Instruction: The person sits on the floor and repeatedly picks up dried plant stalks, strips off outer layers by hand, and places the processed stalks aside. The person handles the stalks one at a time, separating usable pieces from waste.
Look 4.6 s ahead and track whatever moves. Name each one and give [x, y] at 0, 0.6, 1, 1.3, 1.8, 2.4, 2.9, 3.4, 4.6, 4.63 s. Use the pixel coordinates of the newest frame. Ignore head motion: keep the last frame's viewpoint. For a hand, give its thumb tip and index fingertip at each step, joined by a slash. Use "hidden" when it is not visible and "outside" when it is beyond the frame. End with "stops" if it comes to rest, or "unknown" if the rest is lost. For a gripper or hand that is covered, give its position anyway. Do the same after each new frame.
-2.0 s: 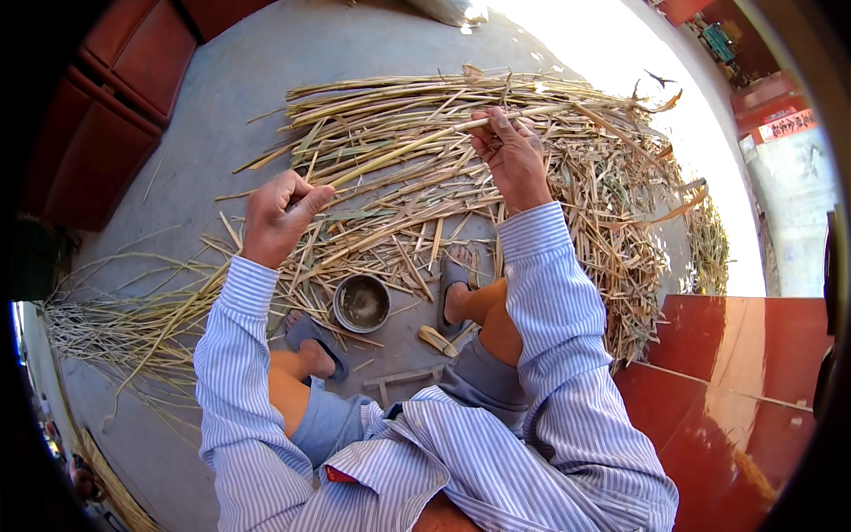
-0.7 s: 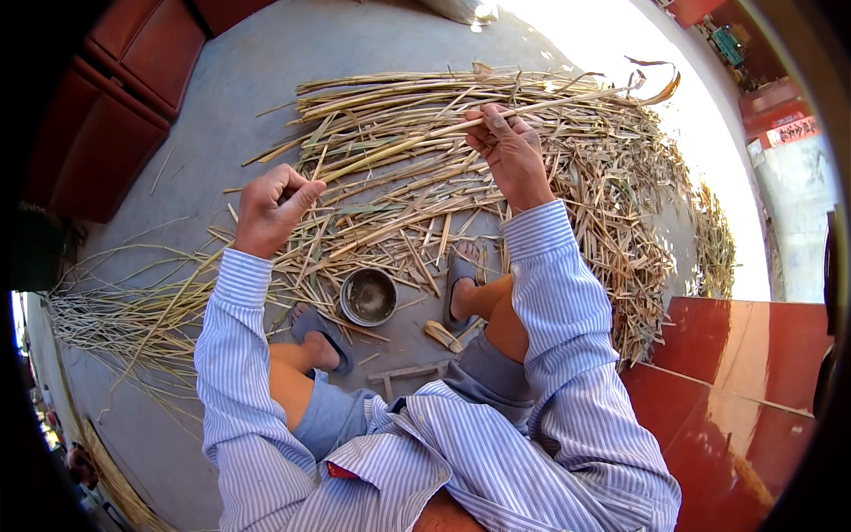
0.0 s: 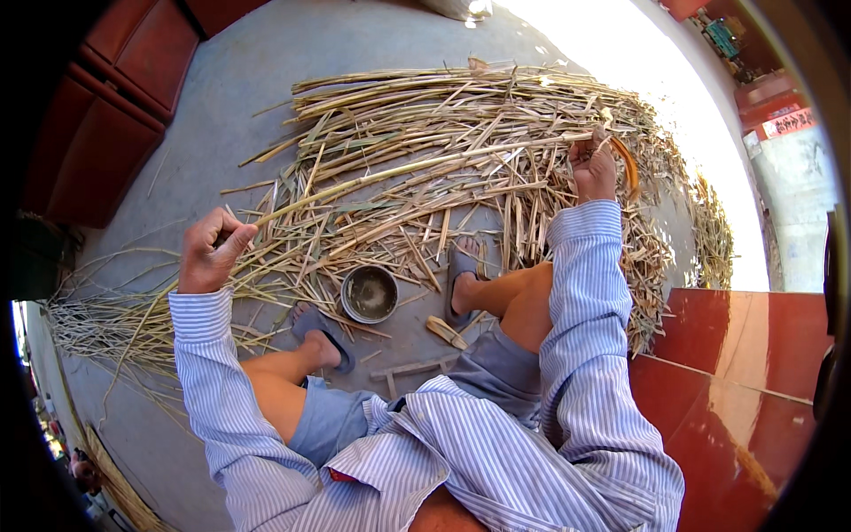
long yellow-green dried stalk: [286, 210] [302, 198] [317, 201] [286, 215] [315, 215] [325, 219] [312, 223] [309, 231] [230, 180] [224, 186]
left hand: [253, 228]/[241, 234] [273, 220]/[256, 231] [279, 223]/[263, 230] [256, 235]/[246, 237] [292, 230]/[281, 233] [296, 239]/[284, 241] [287, 244]/[274, 247] [286, 248]/[273, 248] [261, 199]/[249, 200] [258, 198]/[246, 198]
right hand: [592, 124]/[584, 127] [500, 107]/[487, 106] [518, 102]/[512, 110] [565, 115]/[561, 123] [575, 135]/[557, 135] [560, 118]/[553, 126] [544, 118]/[528, 115] [578, 129]/[569, 136] [534, 170]/[533, 175] [529, 170]/[528, 176]

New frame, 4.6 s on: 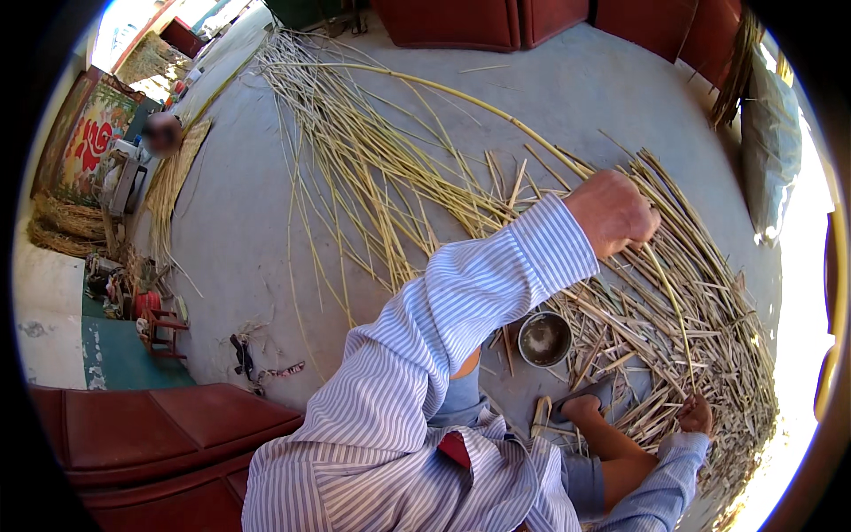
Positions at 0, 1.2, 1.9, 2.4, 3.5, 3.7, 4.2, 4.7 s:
long golden-tan dried stalk: hidden [664, 308] [664, 308] [664, 308] [699, 328] [738, 325] [706, 316] [721, 315]
left hand: [630, 234]/[628, 225] [559, 317]/[574, 297] [569, 319]/[584, 299] [567, 321]/[579, 302] [577, 312]/[592, 294] [611, 299]/[629, 281] [683, 296]/[675, 276] [676, 269]/[670, 252]
right hand: [698, 390]/[693, 392] [603, 335]/[620, 317] [643, 334]/[642, 344] [657, 317]/[657, 323] [692, 330]/[700, 322] [736, 330]/[751, 319] [704, 319]/[703, 313] [743, 355]/[733, 352]

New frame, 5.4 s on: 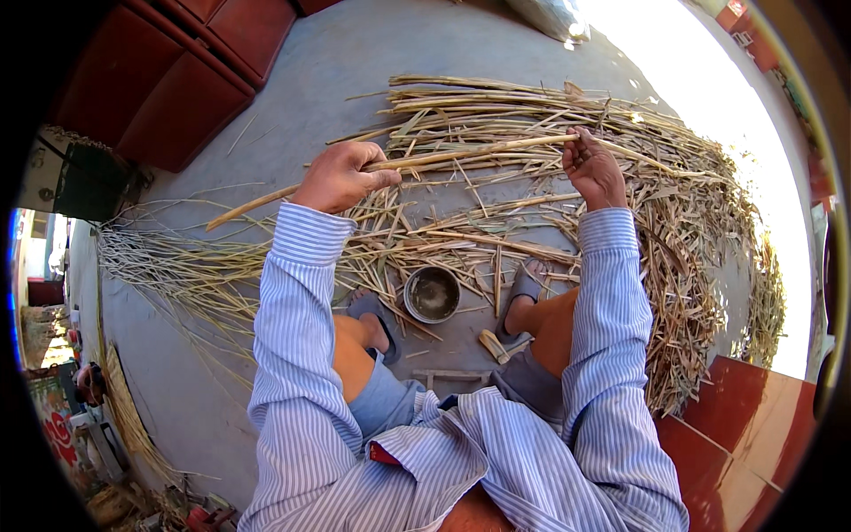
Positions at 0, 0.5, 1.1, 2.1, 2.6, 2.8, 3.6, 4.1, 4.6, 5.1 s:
long golden-tan dried stalk: [459, 153] [480, 147] [471, 151] [477, 137] [492, 133] [497, 133] [495, 140] [449, 144] [458, 147] [447, 141]
left hand: [393, 176]/[381, 173] [395, 131]/[384, 131] [385, 111]/[357, 107] [406, 146]/[388, 143] [458, 145]/[438, 153] [457, 143]/[434, 154] [400, 151]/[379, 155] [372, 161]/[357, 162] [358, 165]/[347, 169] [370, 163]/[355, 164]
right hand: [584, 128]/[575, 128] [588, 141]/[581, 132] [565, 136]/[556, 133] [563, 127]/[549, 130] [528, 122]/[509, 122] [534, 123]/[519, 121] [651, 146]/[637, 140] [614, 140]/[602, 135] [643, 146]/[631, 135] [591, 123]/[577, 117]

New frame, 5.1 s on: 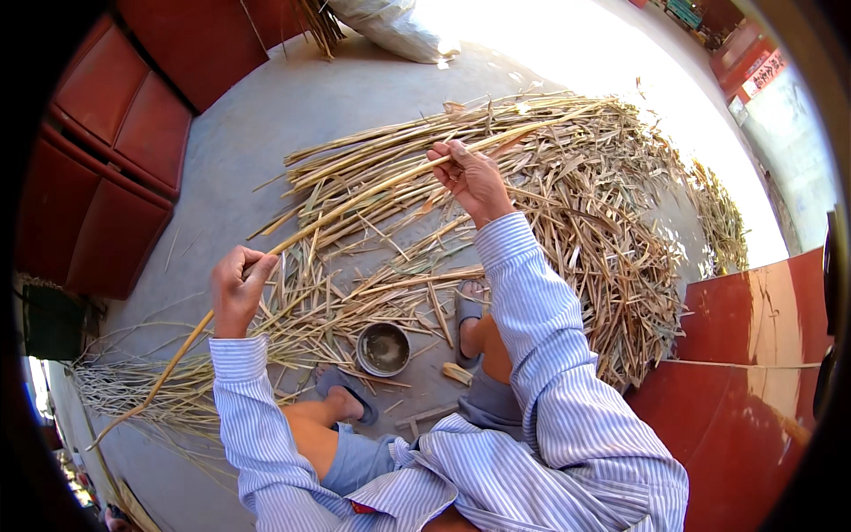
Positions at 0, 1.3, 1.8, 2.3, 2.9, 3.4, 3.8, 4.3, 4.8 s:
long golden-tan dried stalk: [332, 213] [308, 212] [304, 226] [292, 231] [307, 234] [308, 289] [302, 260] [299, 264] [266, 274]
left hand: [272, 258]/[261, 263] [291, 234]/[281, 238] [245, 284]/[237, 298] [232, 292]/[223, 302] [305, 247]/[294, 249] [274, 340]/[265, 337] [298, 273]/[290, 278] [277, 293]/[270, 302] [266, 284]/[256, 290]
right hand: [457, 142]/[443, 142] [520, 145]/[511, 150] [485, 132]/[472, 128] [476, 132]/[470, 138] [436, 155]/[427, 162] [439, 139]/[432, 146] [398, 149]/[396, 139] [418, 136]/[412, 148] [512, 139]/[497, 143]

